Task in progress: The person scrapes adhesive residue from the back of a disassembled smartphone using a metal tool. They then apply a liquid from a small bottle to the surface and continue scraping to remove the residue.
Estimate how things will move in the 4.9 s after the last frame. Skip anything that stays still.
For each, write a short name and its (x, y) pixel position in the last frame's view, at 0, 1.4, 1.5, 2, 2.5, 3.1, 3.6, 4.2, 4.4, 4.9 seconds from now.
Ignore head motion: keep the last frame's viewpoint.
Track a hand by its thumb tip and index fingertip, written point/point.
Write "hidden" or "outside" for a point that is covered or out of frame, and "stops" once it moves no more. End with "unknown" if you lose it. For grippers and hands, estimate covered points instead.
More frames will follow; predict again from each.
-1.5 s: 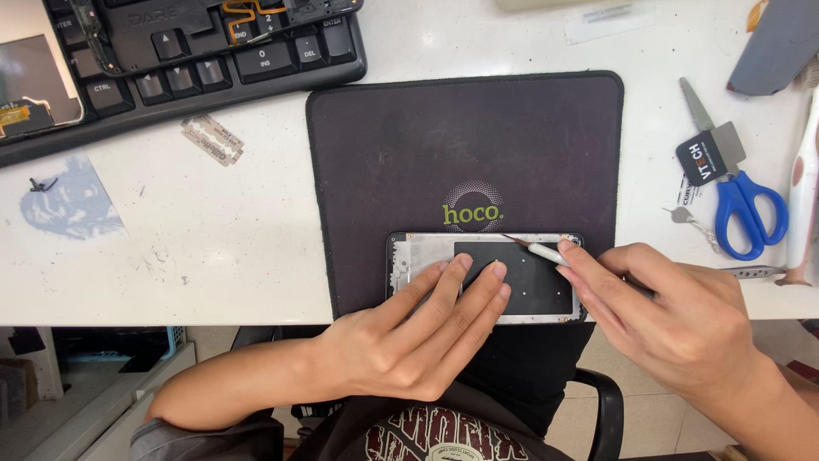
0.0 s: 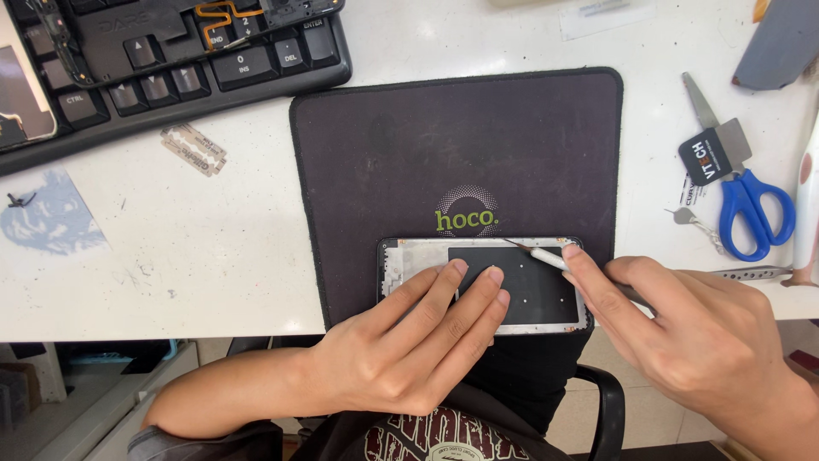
silver and black phone frame: (484, 287) (481, 285) (480, 285) (484, 288) (478, 291) (480, 292) (482, 294) (492, 415) (493, 384) (474, 387)
silver craft knife: (589, 274) (562, 272) (565, 274) (537, 278) (512, 269) (496, 277) (658, 265) (593, 395) (599, 401) (663, 352)
left hand: (490, 331)/(495, 291) (489, 331)/(495, 292) (488, 330)/(494, 291) (479, 334)/(493, 298) (478, 334)/(495, 299) (476, 337)/(481, 311) (472, 344)/(495, 312) outside (466, 415)/(449, 403) (464, 370)/(482, 346)
right hand: (600, 290)/(569, 253) (599, 301)/(546, 253) (588, 291)/(548, 246) (570, 301)/(520, 251) (543, 288)/(502, 250) (524, 287)/(478, 248) (640, 279)/(643, 241) (565, 378)/(524, 349) (591, 386)/(554, 343) (688, 347)/(658, 325)

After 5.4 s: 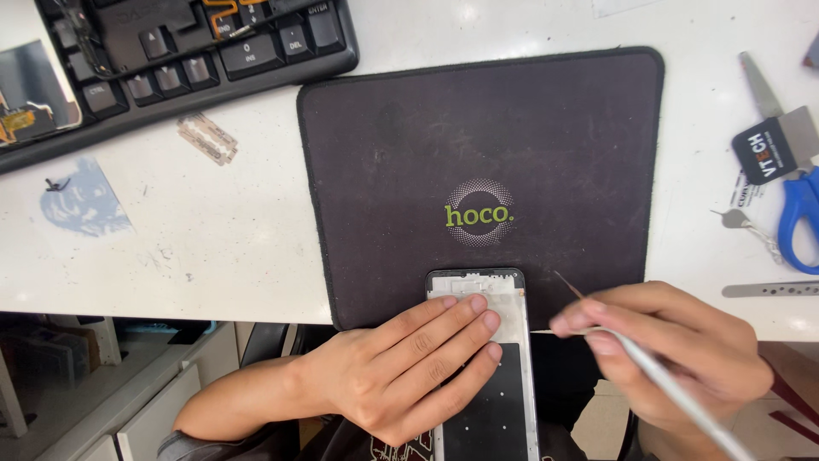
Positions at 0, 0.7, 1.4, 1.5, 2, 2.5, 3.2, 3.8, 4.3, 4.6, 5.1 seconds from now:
silver craft knife: (650, 366) (630, 353) (633, 323) (640, 326) (633, 316) (642, 318) (614, 327) (597, 336) (575, 338) (573, 336) (648, 347)
right hand: (595, 320)/(592, 294) (553, 307)/(567, 286) (555, 290)/(556, 273) (561, 290)/(562, 273) (555, 288)/(555, 270) (559, 284)/(556, 265) (539, 292)/(540, 268) (525, 301)/(527, 278) (502, 302)/(504, 282) (498, 303)/(497, 278) (569, 300)/(571, 284)

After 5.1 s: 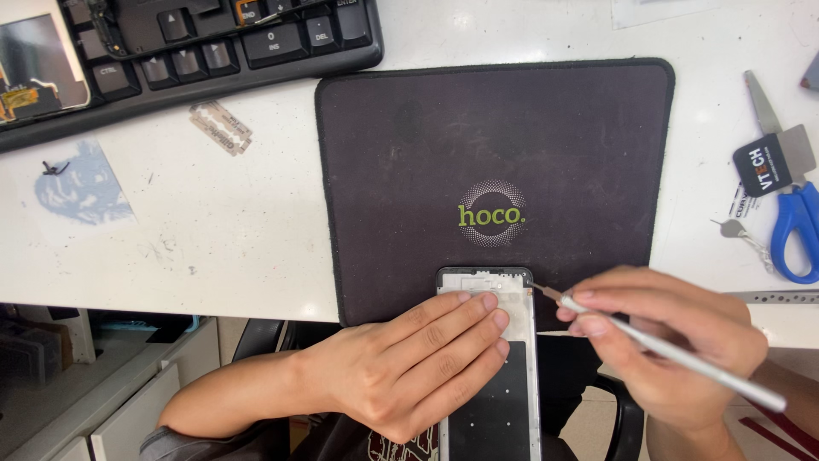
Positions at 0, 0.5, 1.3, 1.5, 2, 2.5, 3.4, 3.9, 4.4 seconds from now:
silver craft knife: (655, 344) (648, 352) (646, 346) (647, 350) (653, 344) (646, 345) (643, 341) (631, 340) (605, 337)
right hand: (577, 298)/(580, 282) (567, 303)/(577, 287) (560, 309)/(576, 290) (563, 312)/(577, 289) (560, 310)/(569, 293) (553, 311)/(559, 284) (556, 305)/(559, 275) (549, 304)/(556, 275) (529, 302)/(537, 273)

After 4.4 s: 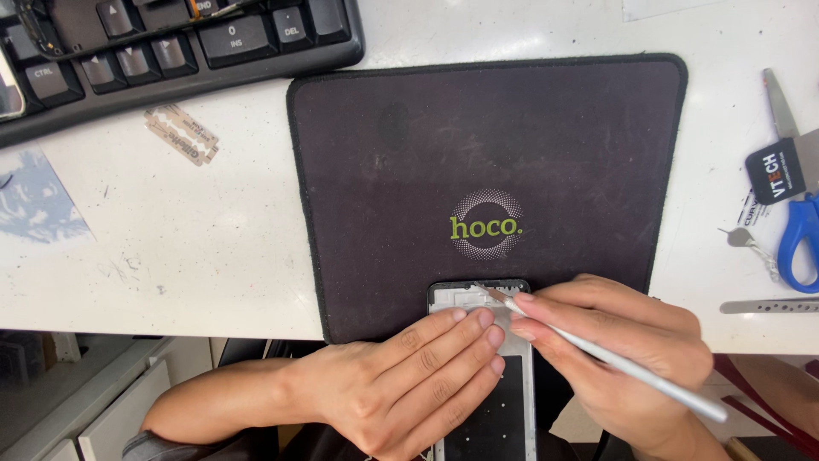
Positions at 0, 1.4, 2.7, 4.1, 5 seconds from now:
silver craft knife: (604, 353) (582, 357) (567, 352) (616, 354) (607, 347)
right hand: (525, 315)/(533, 284) (503, 312)/(510, 284) (481, 318)/(485, 289) (528, 311)/(537, 294) (516, 310)/(521, 293)

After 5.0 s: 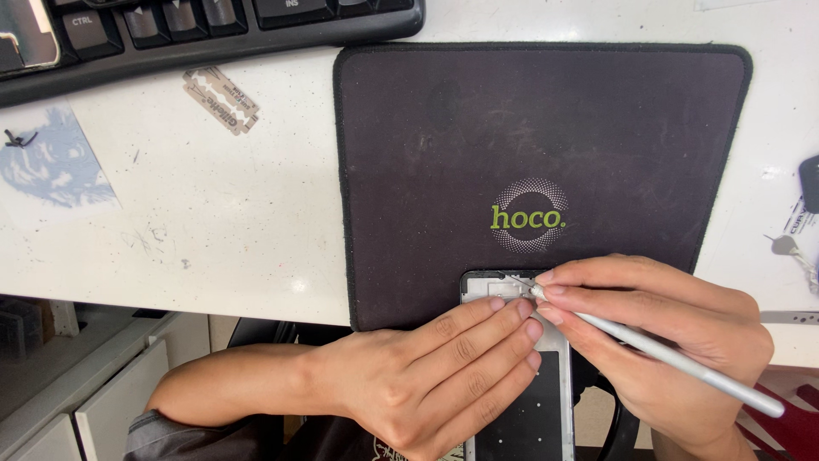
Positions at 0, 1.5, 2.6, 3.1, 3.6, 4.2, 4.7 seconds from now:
silver craft knife: (649, 344) (632, 335) (637, 308) (698, 329) (707, 330) (698, 360) (657, 390)
right hand: (551, 302)/(559, 285) (531, 300)/(539, 274) (528, 292)/(525, 267) (586, 289)/(590, 264) (600, 289)/(604, 267) (593, 308)/(604, 288) (586, 322)/(602, 298)

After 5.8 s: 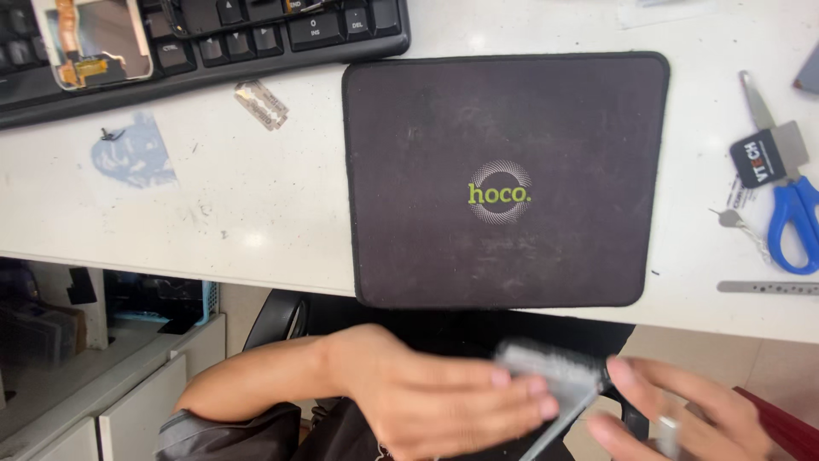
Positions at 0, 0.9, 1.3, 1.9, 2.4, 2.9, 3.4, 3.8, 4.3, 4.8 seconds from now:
silver and black phone frame: (518, 410) (488, 309) (480, 299) (472, 312) stops
silver craft knife: (668, 438) (578, 400) (646, 363) (589, 380) (582, 381) (577, 380) (578, 380) (583, 377) stops
left hand: (459, 434)/(514, 404) (468, 353)/(509, 307) (476, 350)/(511, 302) (489, 344)/(512, 309) stops
right hand: (619, 416)/(601, 403) (520, 370)/(534, 342) (615, 309)/(635, 287) (554, 334)/(569, 311) (545, 341)/(565, 327) (542, 339)/(560, 321) (550, 337)/(566, 319) stops

